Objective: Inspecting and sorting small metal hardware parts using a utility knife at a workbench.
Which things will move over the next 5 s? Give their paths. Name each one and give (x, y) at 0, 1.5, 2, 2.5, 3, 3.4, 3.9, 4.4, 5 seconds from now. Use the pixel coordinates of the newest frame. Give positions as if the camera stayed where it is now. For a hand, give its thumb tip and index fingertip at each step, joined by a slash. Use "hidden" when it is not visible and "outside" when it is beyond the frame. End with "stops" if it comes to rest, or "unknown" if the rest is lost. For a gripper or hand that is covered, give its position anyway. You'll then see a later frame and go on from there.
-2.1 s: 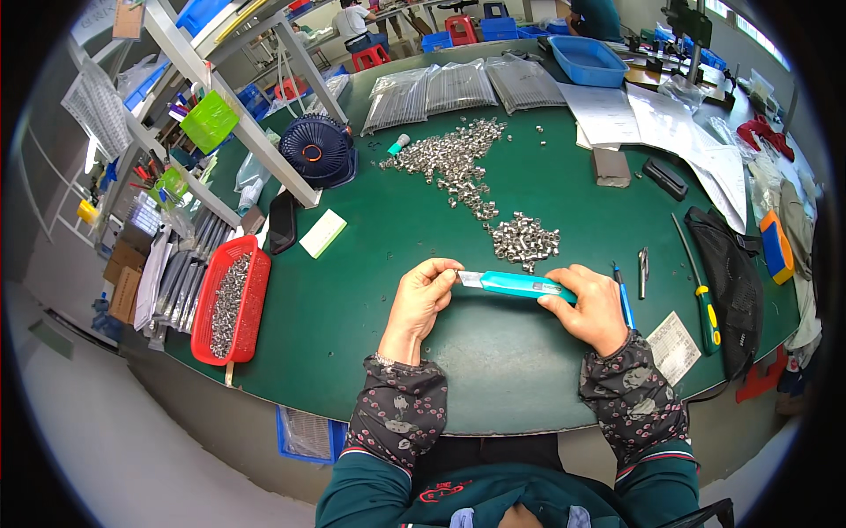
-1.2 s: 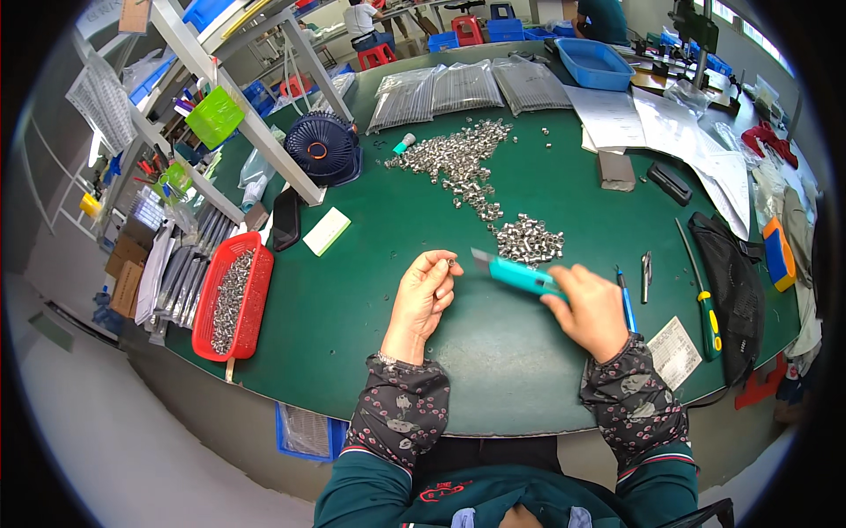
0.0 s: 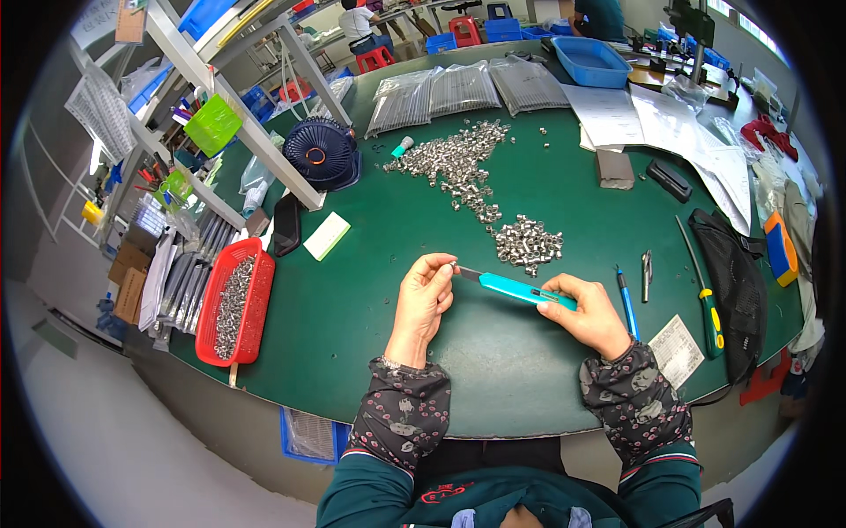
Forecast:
teal utility knife: (518, 289) (518, 290) (519, 285) (518, 292) (524, 279) (516, 292) (558, 236) (555, 234) (518, 280)
left hand: (448, 267)/(450, 259) (457, 271)/(459, 261) (450, 270)/(453, 262) (451, 269)/(458, 265) (443, 264)/(456, 266) (447, 266)/(461, 271) (495, 278)/(493, 277) (525, 277)/(523, 268) (440, 276)/(442, 268)
right hand: (539, 310)/(547, 295) (540, 311)/(545, 296) (543, 304)/(552, 284) (541, 311)/(547, 295) (545, 300)/(554, 279) (539, 312)/(545, 293) (570, 268)/(580, 253) (571, 265)/(580, 252) (537, 303)/(545, 285)

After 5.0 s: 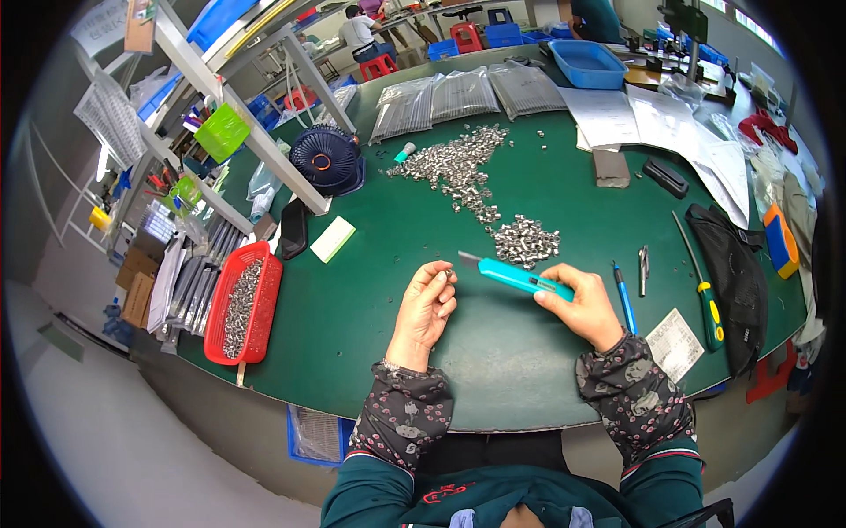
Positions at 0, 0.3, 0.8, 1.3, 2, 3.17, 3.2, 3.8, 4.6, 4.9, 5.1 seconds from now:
teal utility knife: (517, 277) (510, 293) (512, 294) (519, 278) (514, 290) (512, 292) (511, 292) (524, 267) (515, 286) stops
right hand: (536, 298)/(544, 282) (531, 311)/(537, 298) (534, 312)/(541, 297) (541, 300)/(551, 280) (535, 308)/(543, 289) (533, 308)/(538, 300) (533, 308)/(537, 301) (542, 292)/(552, 278) (536, 310)/(543, 286) (533, 314)/(536, 295) (534, 308)/(538, 288)

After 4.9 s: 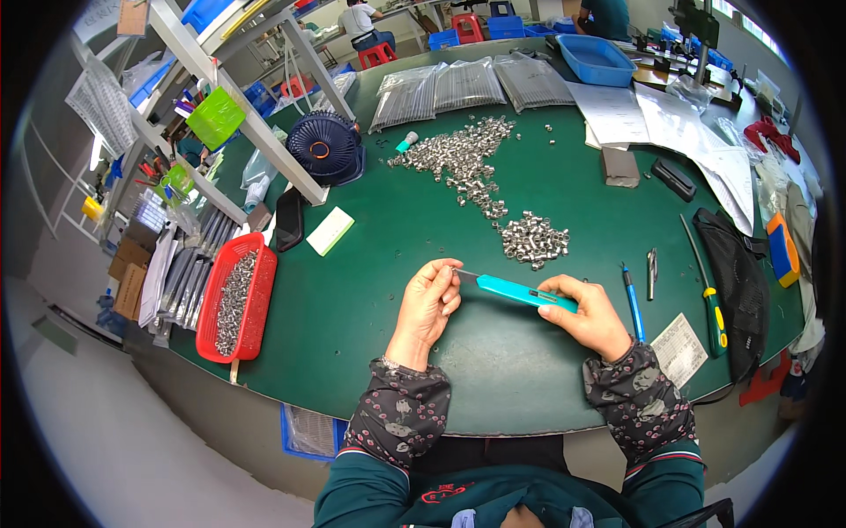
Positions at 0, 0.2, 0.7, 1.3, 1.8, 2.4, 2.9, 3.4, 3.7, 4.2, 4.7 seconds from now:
teal utility knife: (517, 290) (521, 286) (520, 288) (544, 249) (563, 232) (545, 248) (518, 291) (526, 279) (521, 290) (520, 294) (524, 283)
small silver metal part: hidden hidden hidden hidden hidden (479, 280) (457, 270) (455, 269) (458, 270) (459, 274) (452, 271)
left hand: (444, 267)/(455, 265) (445, 267)/(457, 268) (448, 267)/(456, 261) (443, 266)/(454, 272) (532, 270)/(522, 261) (474, 277)/(477, 275) (451, 269)/(455, 260) (448, 268)/(457, 263) (449, 269)/(454, 262) (452, 268)/(460, 272) (442, 263)/(455, 274)
right hand: (540, 315)/(544, 295) (542, 309)/(546, 289) (543, 310)/(546, 291) (564, 280)/(570, 259) (574, 264)/(583, 245) (562, 277)/(569, 258) (541, 313)/(544, 293) (548, 303)/(553, 283) (544, 310)/(546, 293) (544, 315)/(547, 297) (549, 305)/(555, 280)

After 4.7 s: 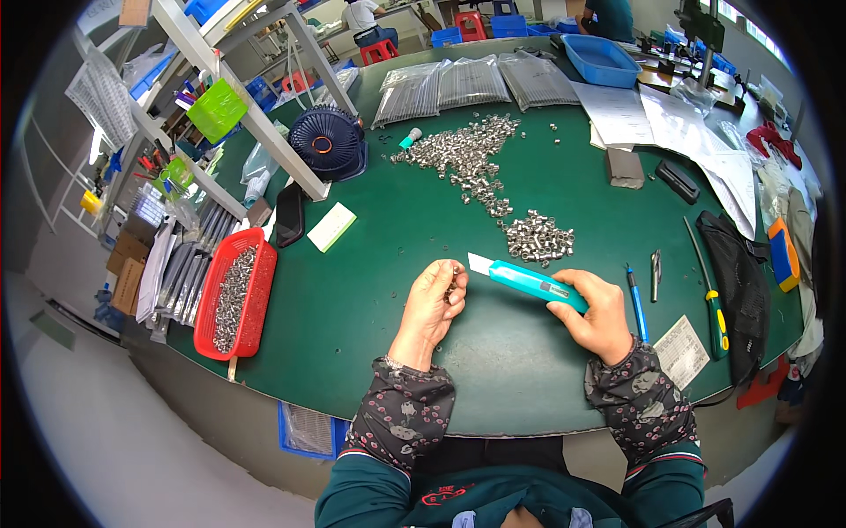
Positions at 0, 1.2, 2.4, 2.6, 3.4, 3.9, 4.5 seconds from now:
teal utility knife: (529, 282) (525, 281) (565, 229) (559, 240) (522, 292) stops
small silver metal part: hidden hidden hidden (476, 266) (459, 271) stops
left hand: (445, 261)/(459, 273) (449, 267)/(459, 265) (536, 265)/(527, 268) (470, 266)/(478, 269) (452, 269)/(454, 263) (447, 265)/(457, 267) (449, 264)/(458, 273)
right hand: (553, 305)/(560, 281) (553, 311)/(556, 288) (579, 265)/(587, 245) (573, 273)/(582, 253) (544, 315)/(547, 295) stops

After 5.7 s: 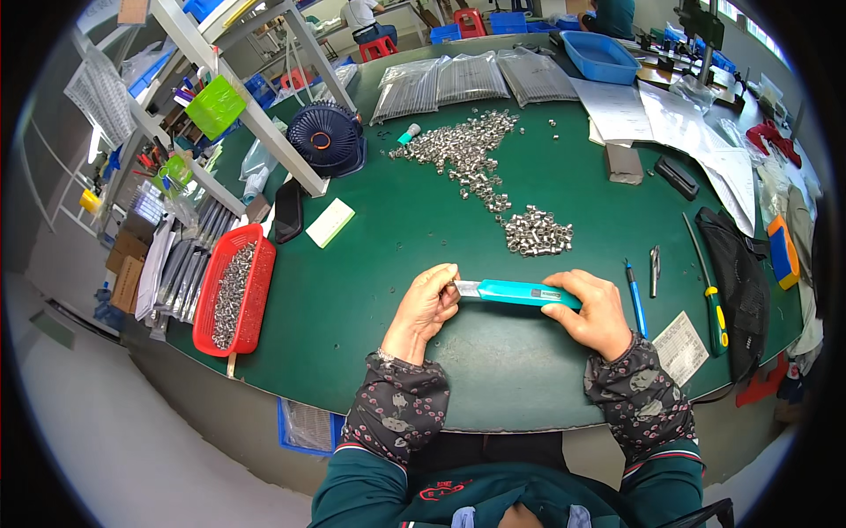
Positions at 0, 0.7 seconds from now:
left hand: (449, 262)/(451, 282) (463, 277)/(457, 297)
right hand: (548, 308)/(551, 287) (564, 304)/(565, 276)

